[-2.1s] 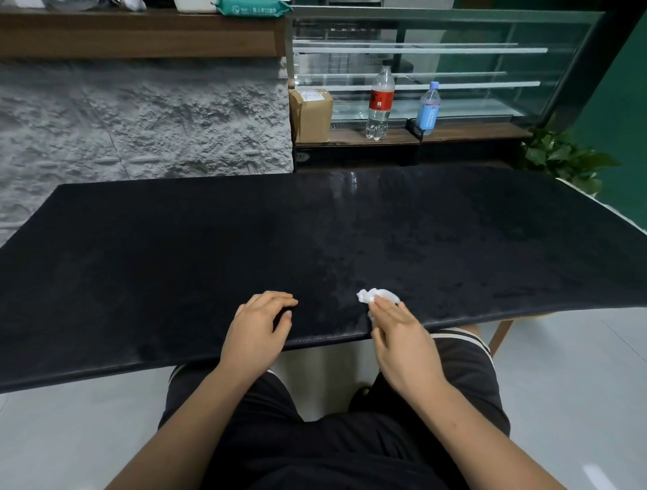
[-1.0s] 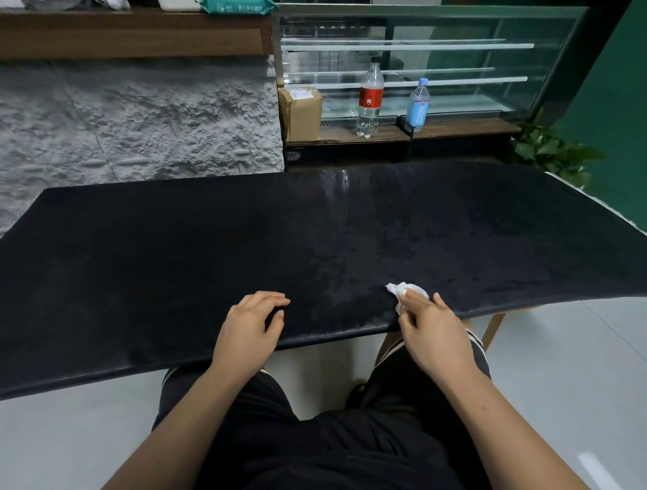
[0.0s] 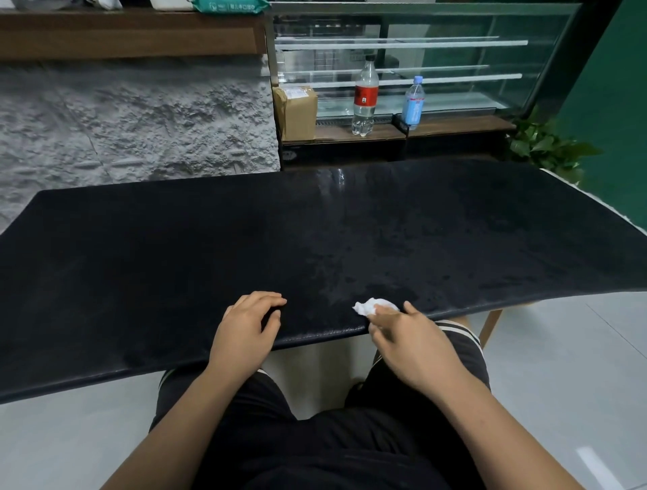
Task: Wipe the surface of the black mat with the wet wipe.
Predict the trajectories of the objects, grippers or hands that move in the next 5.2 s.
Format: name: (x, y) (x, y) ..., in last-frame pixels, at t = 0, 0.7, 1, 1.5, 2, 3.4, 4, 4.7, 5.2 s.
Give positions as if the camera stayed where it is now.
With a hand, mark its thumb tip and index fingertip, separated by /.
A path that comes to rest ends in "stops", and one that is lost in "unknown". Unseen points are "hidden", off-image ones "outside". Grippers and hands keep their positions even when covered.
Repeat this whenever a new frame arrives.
crumpled white wet wipe: (376, 308) (400, 290) (342, 302) (325, 305) (385, 276) (320, 283) (387, 261) (314, 269) (303, 274)
right hand: (378, 324)/(366, 316) (396, 310)/(389, 286) (337, 331)/(329, 306) (332, 326)/(320, 319) (388, 293)/(373, 280) (326, 301)/(307, 285) (391, 276)/(374, 259) (310, 285)/(301, 265) (311, 290)/(299, 286)

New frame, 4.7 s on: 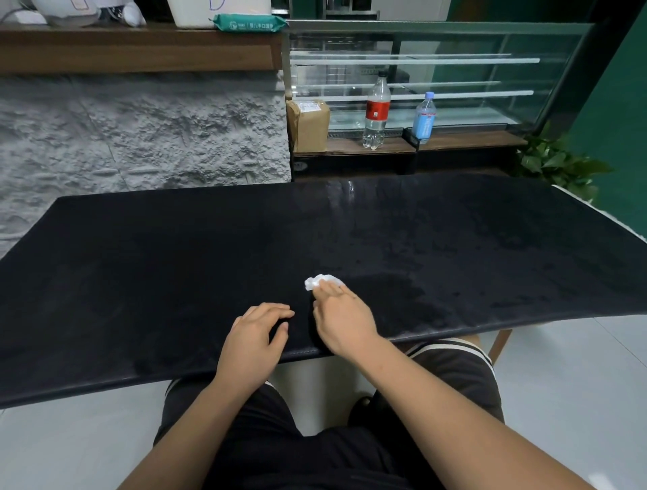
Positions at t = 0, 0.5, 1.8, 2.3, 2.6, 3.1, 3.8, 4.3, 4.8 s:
crumpled white wet wipe: (323, 282) (313, 287) (340, 263) (300, 272) (328, 263) (386, 247) (312, 254) (317, 254) (376, 236)
right hand: (319, 298)/(310, 277) (319, 303)/(308, 298) (339, 276)/(326, 263) (304, 285)/(287, 272) (331, 274)/(315, 263) (388, 257)/(373, 244) (306, 268)/(302, 256) (318, 267)/(304, 258) (380, 246)/(366, 233)

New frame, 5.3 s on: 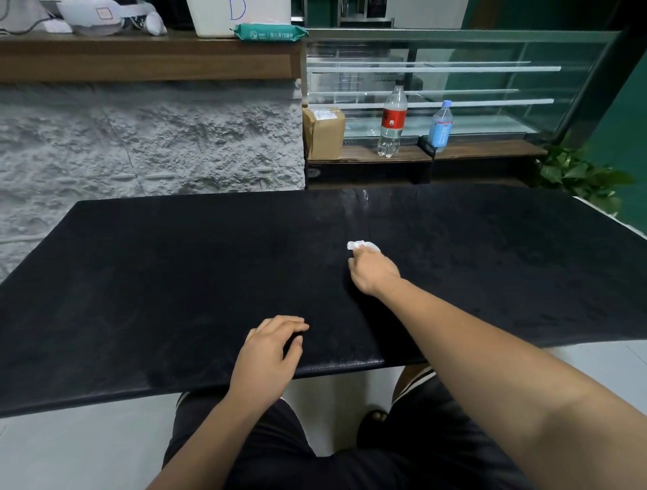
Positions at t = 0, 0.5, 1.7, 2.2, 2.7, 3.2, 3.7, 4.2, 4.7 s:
crumpled white wet wipe: (363, 247) (308, 257) (368, 238) (322, 242) (323, 245) (323, 245) (328, 242) (317, 228) (315, 223)
left hand: (297, 338)/(306, 327) (297, 338)/(307, 326) (297, 338)/(307, 327) (297, 338)/(308, 327) (301, 332)/(310, 323) (316, 277)/(321, 263) (324, 249)/(332, 247) (306, 236)/(320, 230) (310, 226)/(317, 222)
right hand: (357, 258)/(351, 247) (311, 267)/(298, 256) (361, 248)/(358, 241) (314, 256)/(309, 242) (360, 255)/(357, 244) (361, 254)/(359, 245) (360, 251)/(357, 243) stops

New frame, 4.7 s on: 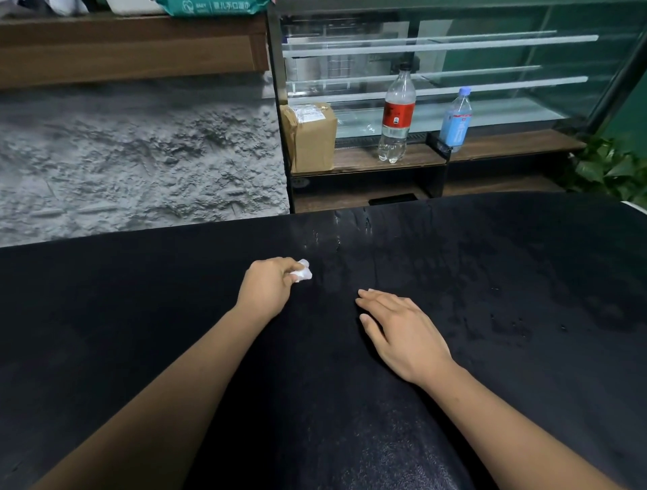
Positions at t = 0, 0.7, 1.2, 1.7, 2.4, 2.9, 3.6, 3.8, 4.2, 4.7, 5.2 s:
crumpled white wet wipe: (301, 271) (359, 287) (300, 258) (315, 256) (387, 280) (343, 263) (341, 257) (372, 264) (406, 278) (362, 263) (319, 250)
left hand: (296, 276)/(304, 269) (353, 287)/(362, 288) (297, 262)/(303, 261) (306, 257)/(313, 257) (374, 276)/(384, 274) (335, 265)/(341, 263) (324, 261)/(338, 259) (353, 264)/(370, 259) (393, 275)/(403, 275) (354, 263)/(358, 265) (307, 252)/(314, 257)

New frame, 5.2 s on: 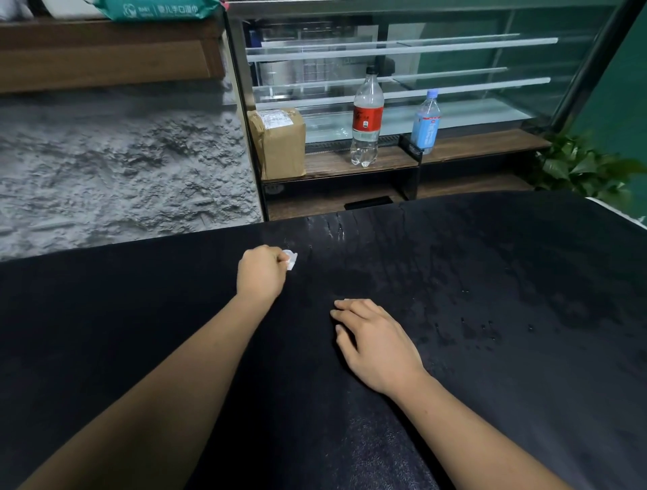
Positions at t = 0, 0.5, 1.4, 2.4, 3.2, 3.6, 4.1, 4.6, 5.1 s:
crumpled white wet wipe: (289, 260) (339, 259) (325, 252) (300, 245) (351, 248) (342, 250) stops
left hand: (277, 262)/(285, 267) (321, 262)/(334, 264) (310, 255)/(315, 262) (282, 255)/(295, 256) (339, 250)/(347, 243) (291, 257)/(290, 246) (249, 269)/(237, 258) stops
right hand: (342, 326)/(334, 314) (341, 326)/(334, 313) (342, 326)/(335, 313) (341, 326)/(334, 313) (343, 325)/(336, 314) (343, 326)/(335, 314) (342, 326)/(334, 314) (339, 311)/(334, 303) (337, 266)/(333, 258)

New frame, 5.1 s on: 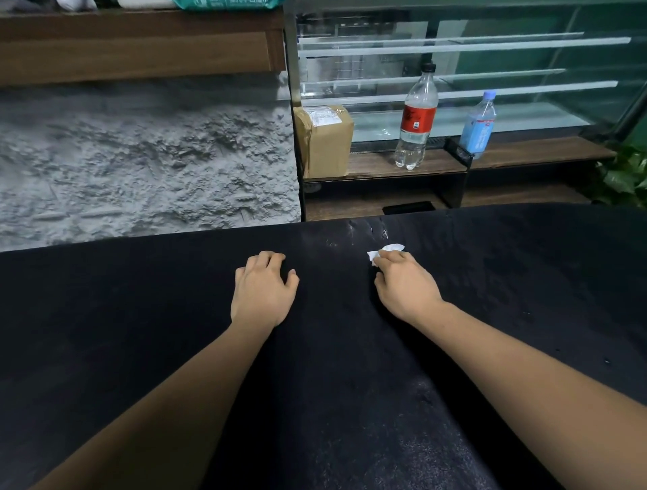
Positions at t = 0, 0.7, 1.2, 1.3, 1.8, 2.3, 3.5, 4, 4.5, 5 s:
crumpled white wet wipe: (386, 253) (321, 242) (306, 239) (317, 233) (347, 216) (306, 223) (370, 214) (334, 239) (365, 226) (397, 213)
right hand: (384, 274)/(378, 265) (311, 263)/(309, 251) (315, 255)/(302, 250) (326, 247)/(315, 243) (354, 226)/(346, 230) (306, 236)/(300, 235) (371, 225)/(363, 234) (336, 260)/(323, 255) (373, 239)/(358, 241) (400, 222)/(395, 225)

